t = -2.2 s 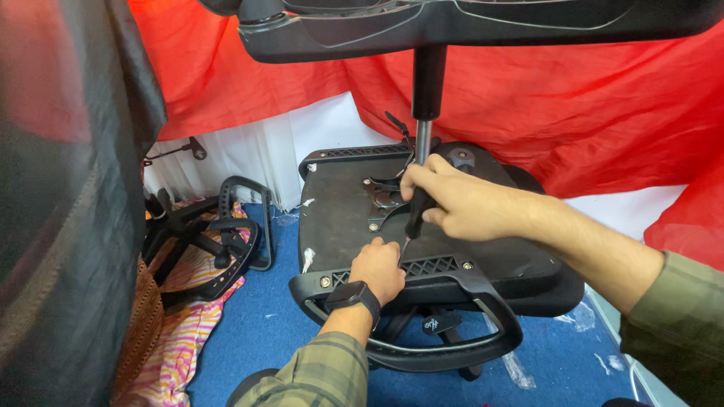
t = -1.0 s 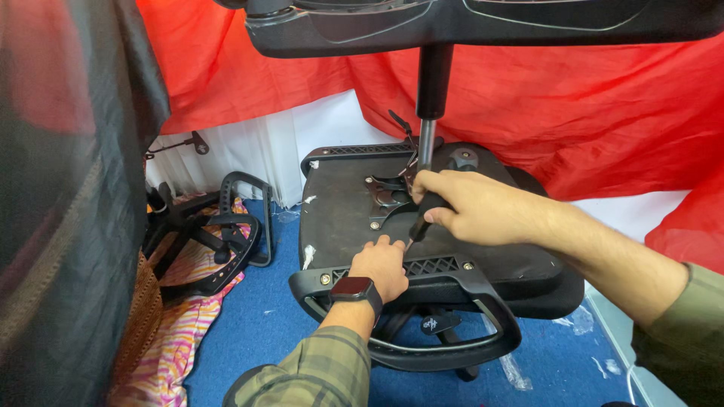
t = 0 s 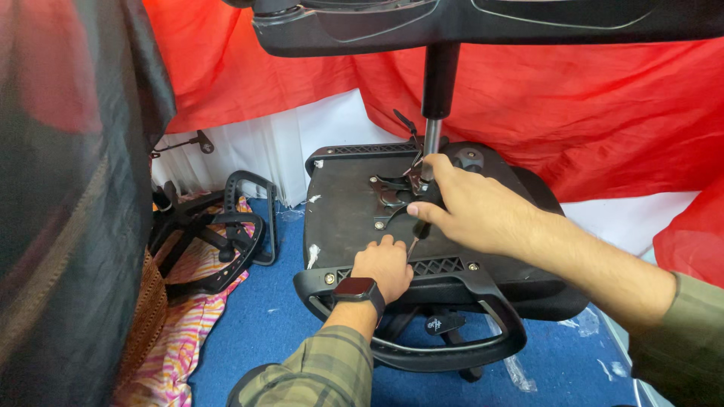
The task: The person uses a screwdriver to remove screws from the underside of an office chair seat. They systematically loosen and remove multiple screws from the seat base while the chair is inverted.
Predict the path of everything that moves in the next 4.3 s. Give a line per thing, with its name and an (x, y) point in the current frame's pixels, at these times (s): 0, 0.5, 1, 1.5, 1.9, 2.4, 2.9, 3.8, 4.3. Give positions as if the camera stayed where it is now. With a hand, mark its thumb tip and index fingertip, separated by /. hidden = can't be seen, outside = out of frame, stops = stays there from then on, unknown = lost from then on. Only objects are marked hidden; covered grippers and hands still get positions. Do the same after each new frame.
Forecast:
black-handled screwdriver: (424, 222) (421, 224) (425, 225) (446, 214) (453, 220) (431, 220) (422, 224) (415, 231) (421, 223)
right hand: (413, 209)/(425, 172) (408, 216)/(419, 184) (419, 214)/(431, 192) (447, 193)/(465, 180) (448, 196)/(470, 188) (431, 205)/(443, 189) (417, 214)/(428, 194) (415, 225)/(404, 192) (421, 212)/(425, 196)

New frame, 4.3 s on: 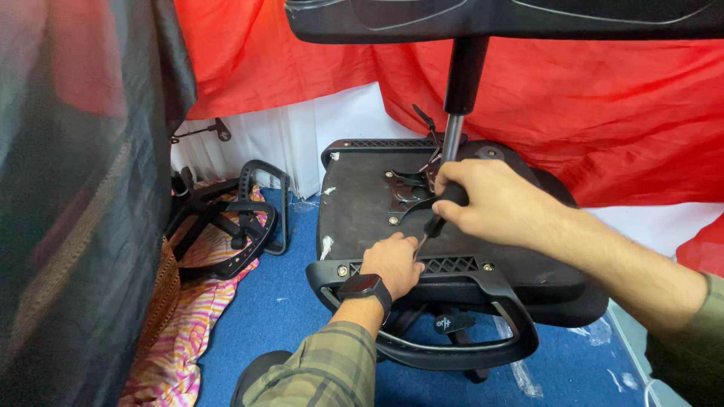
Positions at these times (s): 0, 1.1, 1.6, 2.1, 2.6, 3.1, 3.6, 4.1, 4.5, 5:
left hand: (421, 267)/(413, 256) (409, 266)/(411, 262) stops
right hand: (438, 210)/(442, 194) (444, 213)/(447, 192) (444, 216)/(438, 180) (442, 213)/(446, 189) (429, 227)/(410, 193) (429, 214)/(441, 182) (442, 210)/(451, 198) (438, 223)/(425, 210) (444, 219)/(439, 216) (435, 223)/(419, 205)

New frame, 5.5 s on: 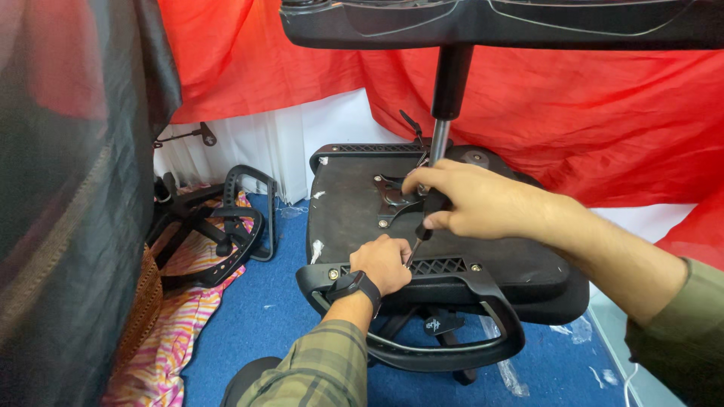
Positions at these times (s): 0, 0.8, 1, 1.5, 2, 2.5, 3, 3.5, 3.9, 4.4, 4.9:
black-handled screwdriver: (427, 226) (428, 219) (428, 220) (430, 223) (432, 222) (431, 222) (431, 222) (452, 210) (497, 212) (519, 224) (509, 222)
left hand: (400, 268)/(404, 264) (400, 268)/(402, 263) (400, 268)/(402, 264) (401, 270)/(403, 265) (400, 270)/(403, 266) (400, 270)/(405, 263) (401, 269)/(405, 261) (404, 269)/(400, 261) (425, 233)/(422, 231) (465, 264)/(448, 250) (447, 283)/(450, 259)
right hand: (420, 226)/(407, 192) (442, 219)/(422, 199) (426, 215)/(424, 186) (429, 213)/(423, 178) (428, 206)/(437, 180) (432, 206)/(442, 190) (436, 218)/(432, 200) (458, 195)/(463, 183) (509, 194)/(514, 183) (523, 207)/(531, 200) (504, 207)/(529, 194)

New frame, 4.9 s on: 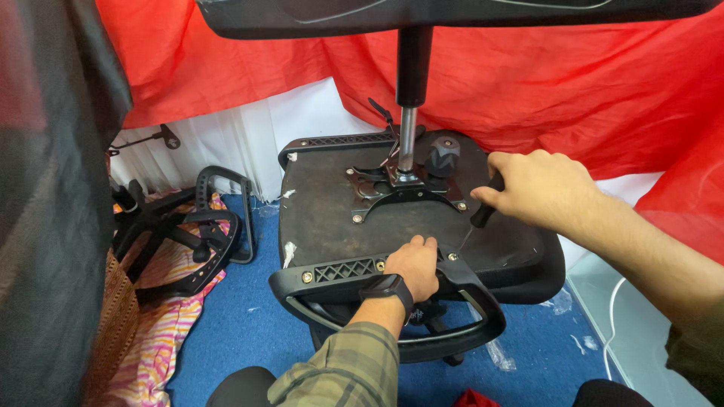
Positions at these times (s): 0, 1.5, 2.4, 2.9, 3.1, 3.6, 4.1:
right hand: (478, 197)/(503, 182) (485, 196)/(523, 186) (477, 207)/(480, 195) (492, 182)/(520, 173) (488, 199)/(491, 187) (485, 210)/(482, 186) (487, 192)/(512, 175)

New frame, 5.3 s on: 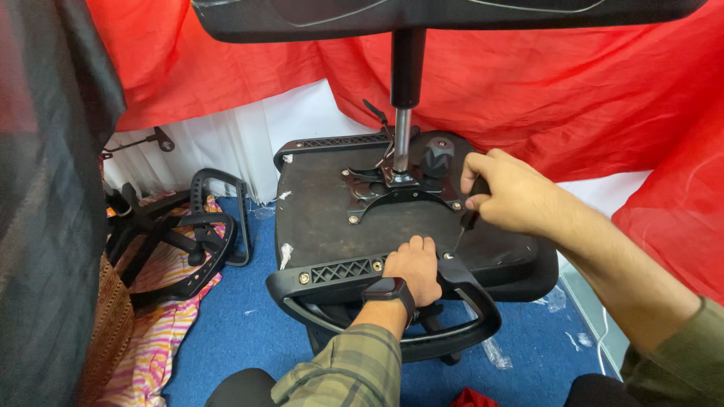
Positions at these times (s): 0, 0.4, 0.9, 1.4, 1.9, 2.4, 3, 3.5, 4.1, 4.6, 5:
right hand: (467, 207)/(472, 189) (475, 192)/(499, 175) (459, 199)/(501, 183) (467, 195)/(509, 171) (465, 203)/(478, 184) (469, 181)/(513, 170) (475, 189)/(513, 168) (480, 187)/(499, 178) (477, 207)/(478, 188) (474, 201)/(472, 155) (496, 207)/(483, 173)

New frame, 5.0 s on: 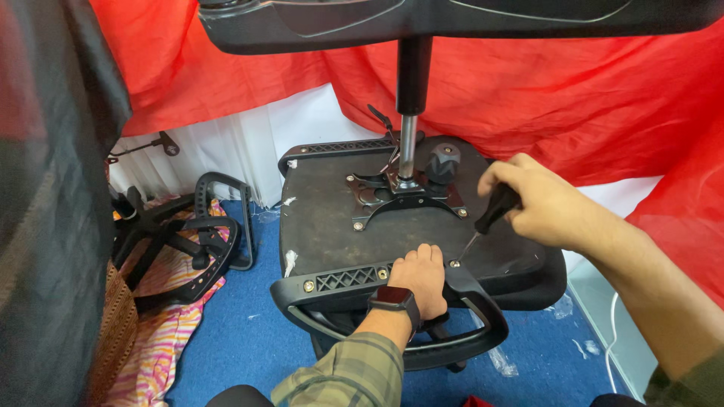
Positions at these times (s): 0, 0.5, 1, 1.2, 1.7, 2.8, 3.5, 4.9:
right hand: (502, 217)/(488, 182) (483, 221)/(490, 180) (490, 218)/(482, 187) (482, 202)/(506, 188) (484, 196)/(516, 173) (494, 197)/(523, 186) (481, 214)/(502, 180) (485, 208)/(486, 192)

